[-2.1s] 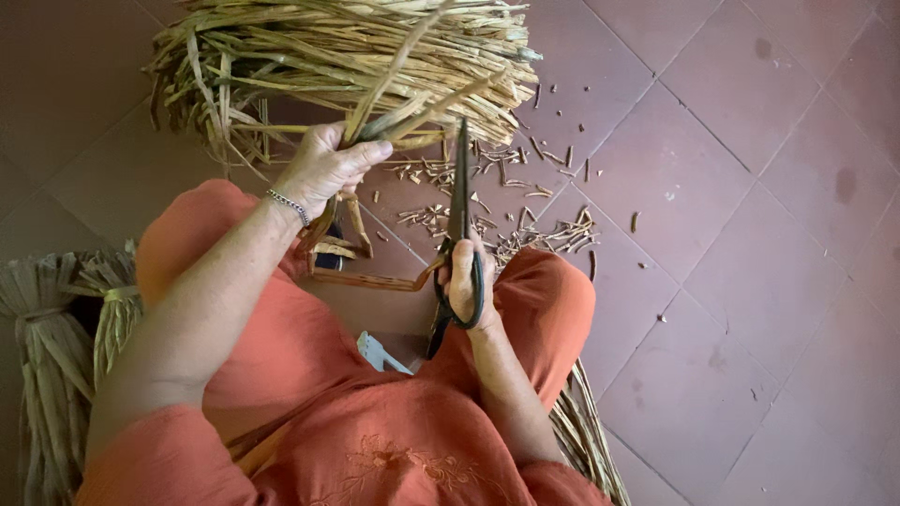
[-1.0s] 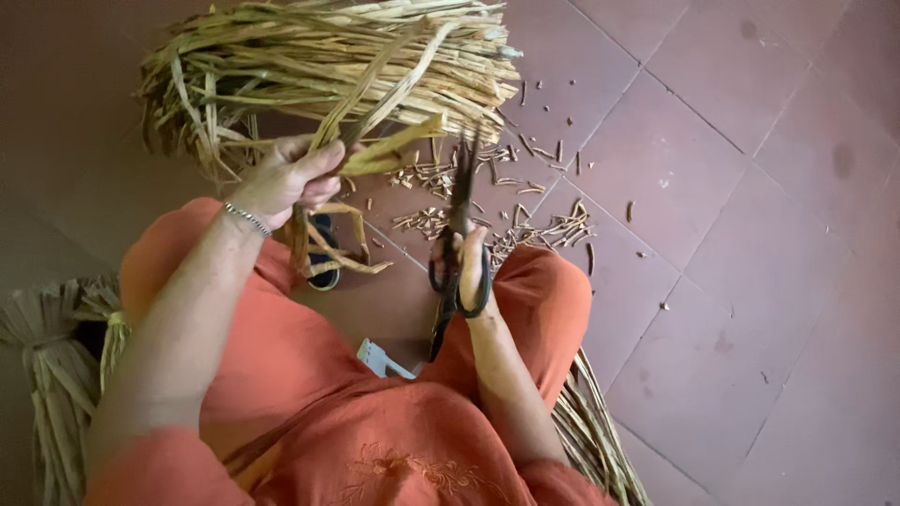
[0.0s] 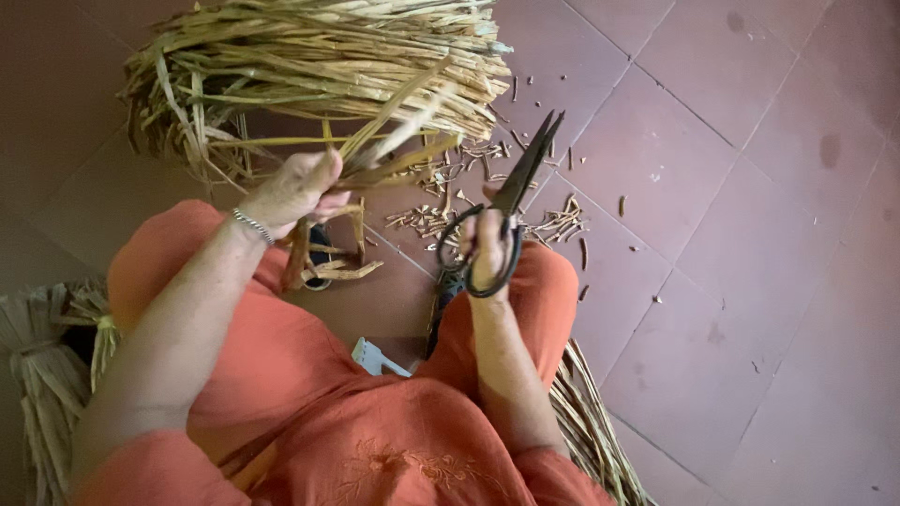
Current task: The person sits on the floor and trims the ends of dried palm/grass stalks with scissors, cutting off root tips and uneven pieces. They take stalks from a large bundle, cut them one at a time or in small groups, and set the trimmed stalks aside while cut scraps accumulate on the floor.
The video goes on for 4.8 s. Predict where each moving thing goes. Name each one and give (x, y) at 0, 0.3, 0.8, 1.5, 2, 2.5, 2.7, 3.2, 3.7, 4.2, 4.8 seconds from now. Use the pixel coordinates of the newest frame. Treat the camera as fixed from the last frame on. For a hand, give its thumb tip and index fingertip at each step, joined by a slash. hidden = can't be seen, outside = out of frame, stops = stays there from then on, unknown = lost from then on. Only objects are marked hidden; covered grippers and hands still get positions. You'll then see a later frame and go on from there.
large black scissors: (506, 202) (479, 208) (482, 194) (517, 199) (510, 193) (694, 214) (861, 315) outside outside outside (567, 426)
small bunch of dried stalks: (335, 176) (381, 180) (391, 173) (381, 174) (463, 190) (587, 184) (730, 230) (714, 445) outside (599, 480) (599, 480)
left hand: (333, 153)/(362, 176) (385, 158)/(412, 155) (388, 171)/(402, 167) (378, 160)/(397, 158) (436, 221)/(460, 180) (411, 174)/(403, 109) (402, 182)/(404, 138) (398, 205)/(409, 185) (380, 204)/(388, 195) (387, 216)/(391, 206) (378, 229)/(379, 215)
right hand: (490, 211)/(485, 191) (445, 221)/(458, 202) (475, 211)/(477, 185) (495, 215)/(487, 200) (453, 202)/(480, 185) (617, 188)/(643, 179) (784, 252)/(791, 263) (790, 504)/outside outside outside (562, 425)/(580, 417)

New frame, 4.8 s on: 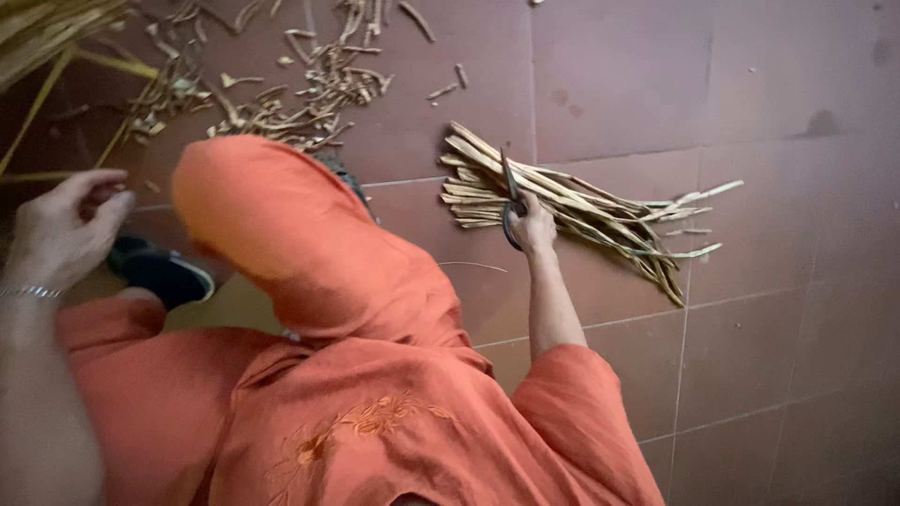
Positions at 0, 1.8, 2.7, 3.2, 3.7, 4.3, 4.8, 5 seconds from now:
large black scissors: (513, 200) outside outside outside outside (156, 214) (126, 212) (97, 185)
small bunch of dried stalks: hidden hidden outside (28, 137) (35, 160) (7, 139) (30, 149) outside
right hand: (507, 203)/(521, 180) (42, 4)/(42, 21) outside (52, 197)/(8, 142) (49, 216)/(3, 150) (82, 144)/(90, 174) (131, 218)/(95, 174) (127, 219)/(87, 156)

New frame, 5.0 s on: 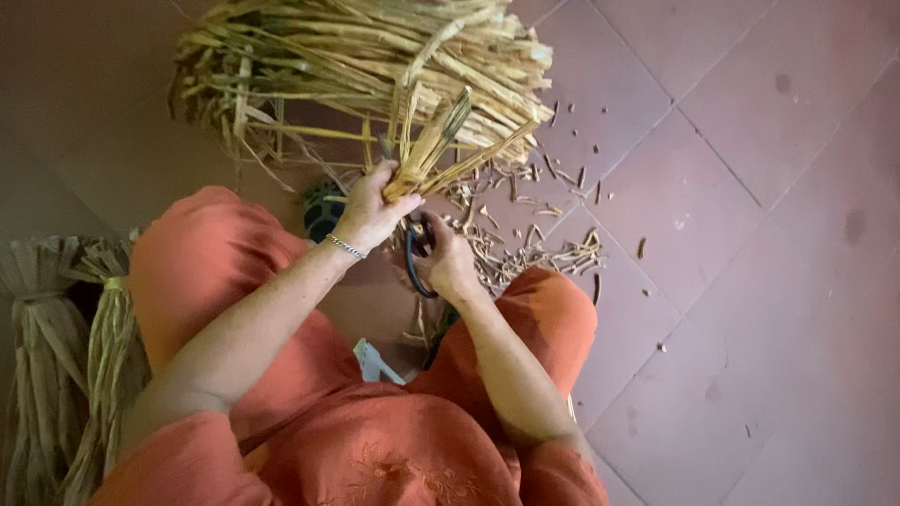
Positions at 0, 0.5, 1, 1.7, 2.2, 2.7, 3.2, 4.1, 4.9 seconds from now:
large black scissors: (412, 228) (508, 183) (501, 175) (507, 184) (487, 202) (496, 201) (560, 190) (501, 182) (479, 182)
small bunch of dried stalks: (408, 180) (428, 208) (440, 226) (420, 219) (385, 195) (389, 203) (392, 207) (423, 223) (412, 211)
left hand: (419, 198)/(411, 176) (433, 231)/(447, 208) (448, 242)/(459, 227) (435, 237)/(438, 230) (413, 202)/(408, 196) (416, 212)/(412, 201) (422, 214)/(421, 214) (432, 223)/(428, 217) (422, 207)/(417, 199)
right hand: (401, 254)/(425, 214) (483, 222)/(484, 194) (465, 221)/(476, 203) (488, 211)/(499, 184) (490, 229)/(484, 205) (500, 223)/(491, 213) (544, 199)/(533, 189) (459, 206)/(479, 181) (431, 215)/(451, 185)

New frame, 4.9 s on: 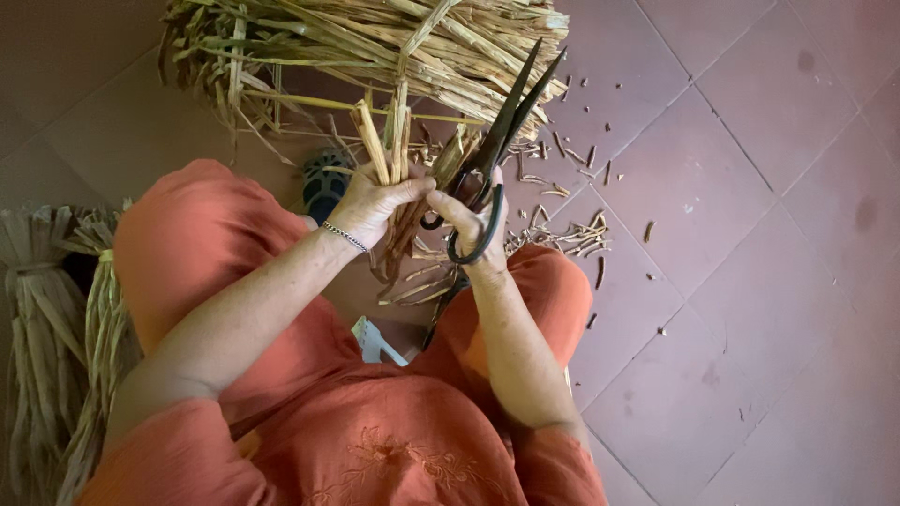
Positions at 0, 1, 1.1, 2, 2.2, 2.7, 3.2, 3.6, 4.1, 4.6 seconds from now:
large black scissors: (487, 160) (492, 146) (499, 146) (459, 152) (454, 156) (596, 176) (573, 231) (517, 257) (449, 265) (500, 237)
small bunch of dried stalks: (415, 190) (425, 182) (428, 182) (423, 187) (429, 191) (461, 191) (418, 225) (356, 213) (310, 149) (290, 123)
left hand: (426, 185)/(420, 176) (411, 160)/(420, 166) (415, 168)/(423, 161) (424, 233)/(444, 188) (441, 233)/(448, 212) (449, 258)/(460, 257) (373, 161)/(374, 163) (261, 106)/(278, 107) outside (244, 14)/(288, 26)
right hand: (435, 194)/(456, 162) (440, 180)/(466, 160) (443, 176)/(468, 159) (414, 202)/(443, 161) (412, 200)/(441, 174) (553, 171)/(566, 161) (529, 253)/(527, 244) (488, 297)/(493, 275) (427, 296)/(434, 282) (494, 234)/(488, 239)

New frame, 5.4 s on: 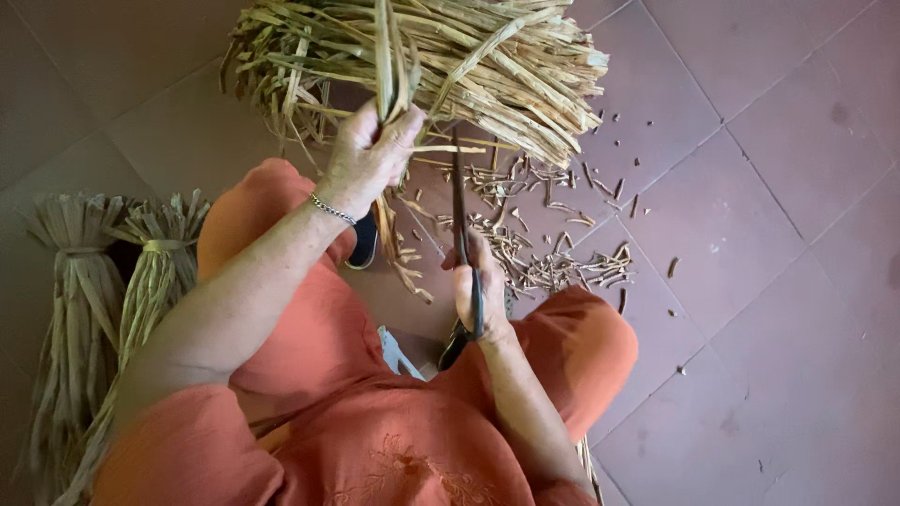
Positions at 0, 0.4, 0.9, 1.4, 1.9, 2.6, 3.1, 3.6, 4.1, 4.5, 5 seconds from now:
large black scissors: (461, 239) (489, 240) (456, 234) (486, 231) (518, 212) (520, 216) (536, 208) (524, 215) (542, 211) (537, 216) (545, 226)
small bunch of dried stalks: (385, 141) (384, 145) (376, 152) (373, 157) (418, 179) (403, 170) (423, 171) (407, 160) (395, 158) (401, 173) (397, 184)
left hand: (417, 116)/(417, 121) (412, 119)/(417, 103) (394, 141)/(407, 145) (391, 148)/(406, 151) (447, 183)/(454, 189) (431, 157)/(438, 166) (454, 170)/(460, 172) (442, 149)/(446, 157) (426, 151)/(432, 158) (429, 184)/(436, 186) (421, 208)/(436, 197)
right hand: (463, 264)/(464, 228) (494, 258)/(469, 237) (496, 254)/(432, 229) (503, 250)/(467, 237) (553, 224)/(490, 211) (557, 242)/(490, 212) (575, 228)/(503, 204) (564, 242)/(491, 212) (576, 239)/(518, 205) (562, 250)/(516, 215) (545, 249)/(550, 210)

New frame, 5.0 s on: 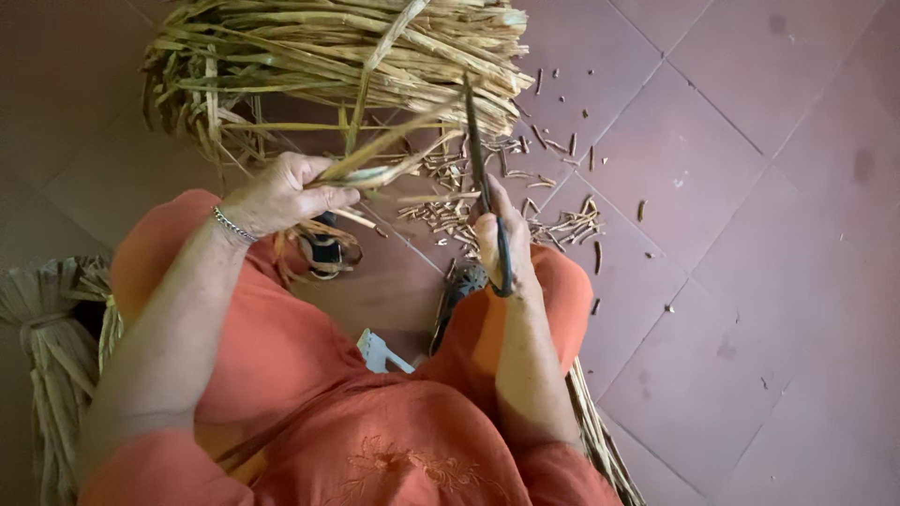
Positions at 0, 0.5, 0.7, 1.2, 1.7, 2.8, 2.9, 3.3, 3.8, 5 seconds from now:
large black scissors: (482, 190) (513, 189) (497, 201) (408, 228) (429, 211) (510, 194) (495, 194) (458, 177) (555, 189) outside
small bunch of dried stalks: (323, 180) (302, 176) (268, 155) (260, 155) (277, 180) (284, 159) (322, 163) (435, 177) (511, 192) outside
left hand: (353, 199)/(368, 185) (334, 186)/(350, 178) (300, 156)/(311, 162) (279, 160)/(292, 160) (296, 185)/(309, 176) (273, 123)/(313, 151) (276, 107)/(350, 137) (415, 190)/(446, 200) (429, 164)/(439, 123) (386, 190)/(383, 192)
right hand: (484, 212)/(487, 173) (529, 205)/(481, 195) (528, 213)/(472, 206) (449, 237)/(385, 234) (471, 215)/(401, 220) (505, 202)/(479, 194) (466, 208)/(467, 195) (426, 197)/(433, 185) (515, 187)/(514, 192) outside

